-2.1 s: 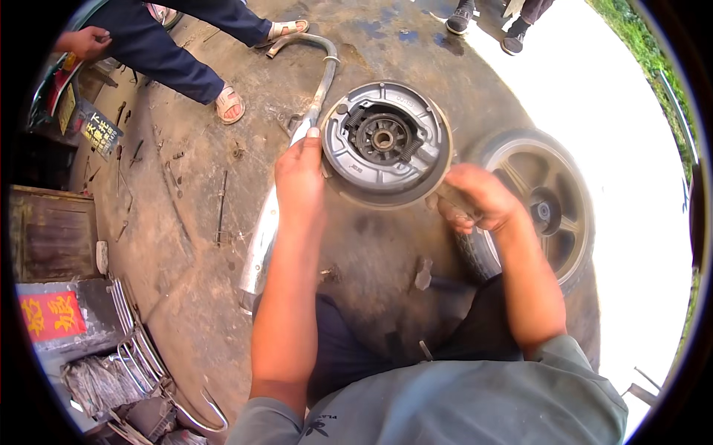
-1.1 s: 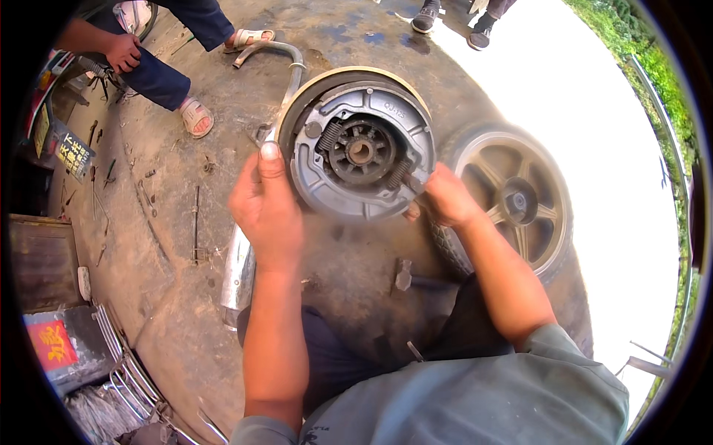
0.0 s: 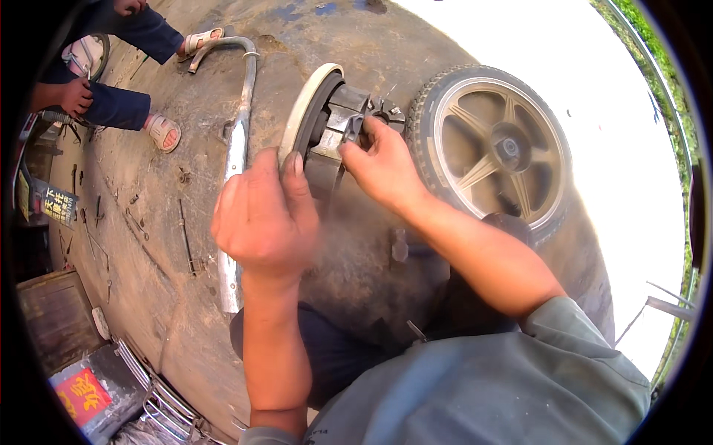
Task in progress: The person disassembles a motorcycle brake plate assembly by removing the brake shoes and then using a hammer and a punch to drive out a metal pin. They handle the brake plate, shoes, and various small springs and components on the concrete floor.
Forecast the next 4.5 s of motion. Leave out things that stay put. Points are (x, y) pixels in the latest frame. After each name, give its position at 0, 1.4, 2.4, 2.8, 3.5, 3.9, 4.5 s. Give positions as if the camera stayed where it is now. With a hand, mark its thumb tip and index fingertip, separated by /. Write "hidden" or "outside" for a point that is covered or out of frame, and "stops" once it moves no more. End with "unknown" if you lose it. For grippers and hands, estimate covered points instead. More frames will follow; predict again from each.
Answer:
round brake backing plate with lever arm: (312, 122) (291, 131) (328, 253) stops
curved metal brake shoe: (323, 178) (304, 169) (315, 263) (311, 243) stops
curved metal brake shoe: (354, 105) (318, 108) (341, 240) stops
left hand: (291, 159)/(269, 151) (259, 143)/(248, 147) (296, 244)/(293, 240) (330, 266)/(330, 260) stops
right hand: (338, 146)/(347, 137) (347, 129)/(341, 137) (350, 246)/(360, 234) (350, 245)/(362, 249) stops

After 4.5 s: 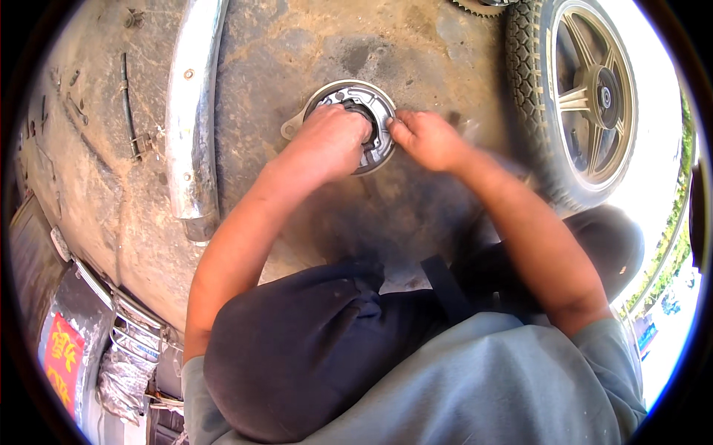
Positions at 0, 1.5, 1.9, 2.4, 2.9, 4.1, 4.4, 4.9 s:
round brake backing plate with lever arm: (350, 126) (351, 128) hidden hidden hidden (353, 195) (353, 195) hidden
curved metal brake shoe: (329, 100) (331, 140) hidden hidden hidden (257, 140) (258, 143) (275, 171)
curved metal brake shoe: (380, 116) (369, 100) (381, 84) (400, 60) (425, 30) (494, 48) (466, 74) (440, 99)
small coil spring: hidden hidden hidden hidden hidden (405, 17) (357, 65) (346, 73)
left hand: (353, 145)/(353, 145) (355, 168)/(308, 110) (358, 165)/(313, 106) (357, 158)/(317, 106) (358, 162)/(313, 108) (223, 146)/(285, 104) (238, 170)/(300, 101) (258, 198)/(327, 113)
right hand: (390, 125)/(399, 127) (376, 119)/(392, 98) (361, 132)/(375, 82) (341, 161)/(351, 71) (438, 37)/(409, 42) (523, 69)/outside (495, 102)/(414, 9) (471, 80)/(384, 47)

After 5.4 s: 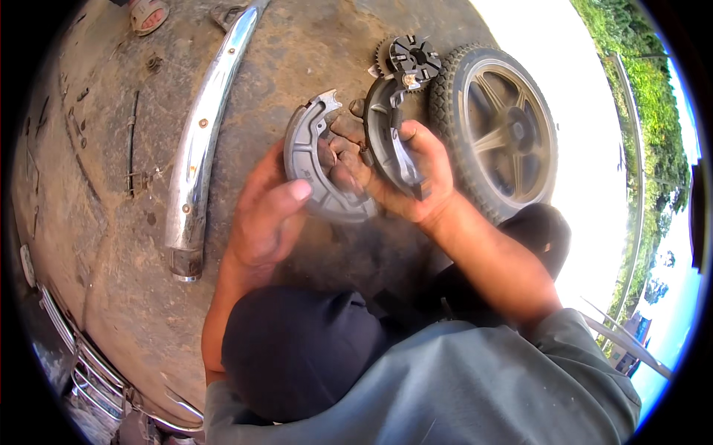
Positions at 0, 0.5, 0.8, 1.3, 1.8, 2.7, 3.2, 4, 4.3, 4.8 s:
curved metal brake shoe: (305, 172) (277, 160) (281, 162) (279, 166) (260, 179) (185, 267) (167, 294) (142, 336) (144, 346) (139, 348)
curved metal brake shoe: (384, 136) (359, 133) (356, 136) (348, 138) (326, 141) (187, 247) (156, 278) (129, 319) (132, 333) (129, 338)
small coil spring: (327, 125) (322, 130) (310, 130) (307, 133) hidden hidden hidden hidden hidden hidden
left hand: (299, 184)/(324, 130) (294, 169)/(300, 134) (279, 161)/(291, 133) (282, 175)/(294, 138) (281, 203)/(275, 154) (137, 269)/(144, 248) (141, 293)/(150, 267) (129, 342)/(135, 333) (133, 349)/(141, 354) (135, 332)/(135, 336)
right hand: (401, 123)/(353, 117) (362, 129)/(337, 116) (355, 134)/(333, 114) (349, 135)/(330, 116) (335, 136)/(315, 127) (145, 271)/(146, 252) (138, 255)/(131, 252) (190, 180)/(189, 177) (214, 171)/(209, 167) (226, 180)/(224, 174)

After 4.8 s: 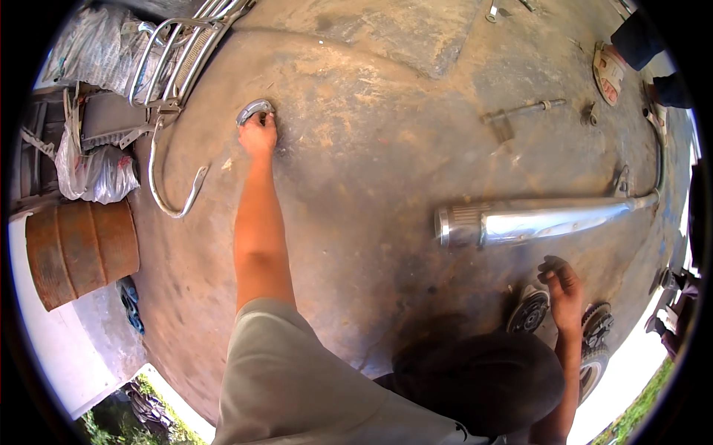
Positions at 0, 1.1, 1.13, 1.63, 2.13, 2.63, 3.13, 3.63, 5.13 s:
round brake backing plate with lever arm: (528, 313) (525, 321) (524, 322) (617, 356) hidden hidden hidden hidden (579, 294)
curved metal brake shoe: (258, 106) (282, 145) stops
left hand: (271, 114)/(263, 113) (519, 297)/(514, 283) (518, 297)/(513, 284) (609, 319)/(610, 296) (664, 354)/(657, 360) (647, 372)/(645, 372) (660, 351)/(651, 355) (658, 345)/(653, 347) (546, 255)/(538, 245)
right hand: (551, 272)/(548, 261) (505, 356)/(502, 355) (505, 356)/(502, 354) (596, 386)/(583, 378) unknown

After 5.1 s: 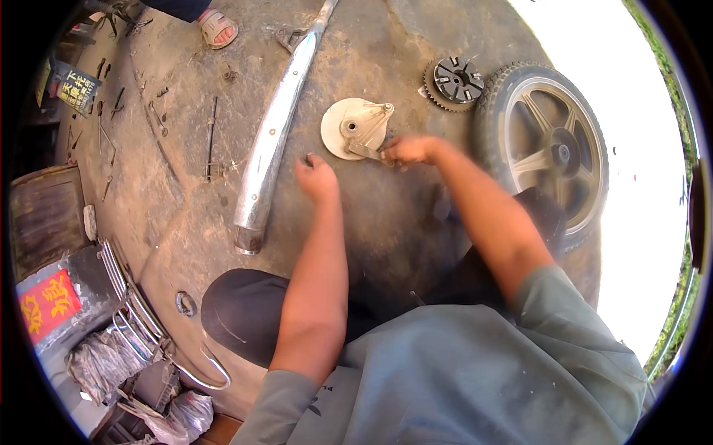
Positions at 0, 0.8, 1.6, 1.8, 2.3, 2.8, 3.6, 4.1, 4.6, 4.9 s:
round brake backing plate with lever arm: (353, 128) (355, 121) (325, 162) (325, 158) (331, 182) (329, 184) (332, 203) (203, 303) outside (146, 395)
short heavy hammer: (454, 209) (454, 209) (450, 210) (450, 208) (452, 211) (452, 209) (443, 210) (524, 254) (612, 352) (589, 299)
left hand: (312, 156)/(310, 158) (373, 157)/(372, 145) (361, 171)/(360, 144) (353, 170)/(354, 142) (355, 171)/(346, 156) (356, 171)/(346, 154) (343, 181)/(329, 164) (182, 261)/(215, 267) (126, 436)/(133, 422) (126, 373)/(127, 368)
right hand: (379, 155)/(382, 162) (439, 181)/(434, 172) (457, 215)/(461, 206) (458, 220)/(465, 207) (456, 224)/(465, 210) (455, 224)/(464, 210) (449, 227)/(455, 208) (536, 250)/(539, 237) (607, 370)/(613, 367) (570, 325)/(580, 324)

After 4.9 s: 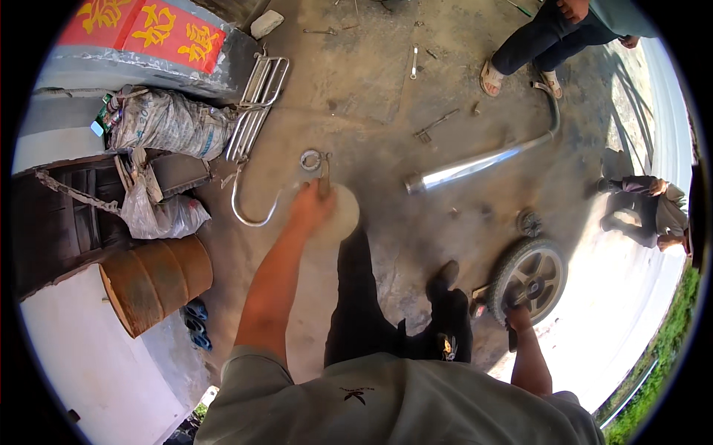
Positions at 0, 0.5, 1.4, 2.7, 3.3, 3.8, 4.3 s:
round brake backing plate with lever arm: (330, 212) (318, 145) (311, 133) stops
short heavy hammer: (514, 309) (395, 161) (338, 118) (331, 111) (308, 94) (309, 94) (319, 91)
left hand: (336, 192)/(321, 184) (321, 132)/(312, 129) (317, 119)/(309, 120) stops
right hand: (507, 310)/(507, 315) (395, 163)/(394, 167) (336, 125)/(341, 126) (330, 116)/(335, 118) (311, 101)/(318, 96) (311, 101)/(319, 95) (320, 97)/(329, 94)

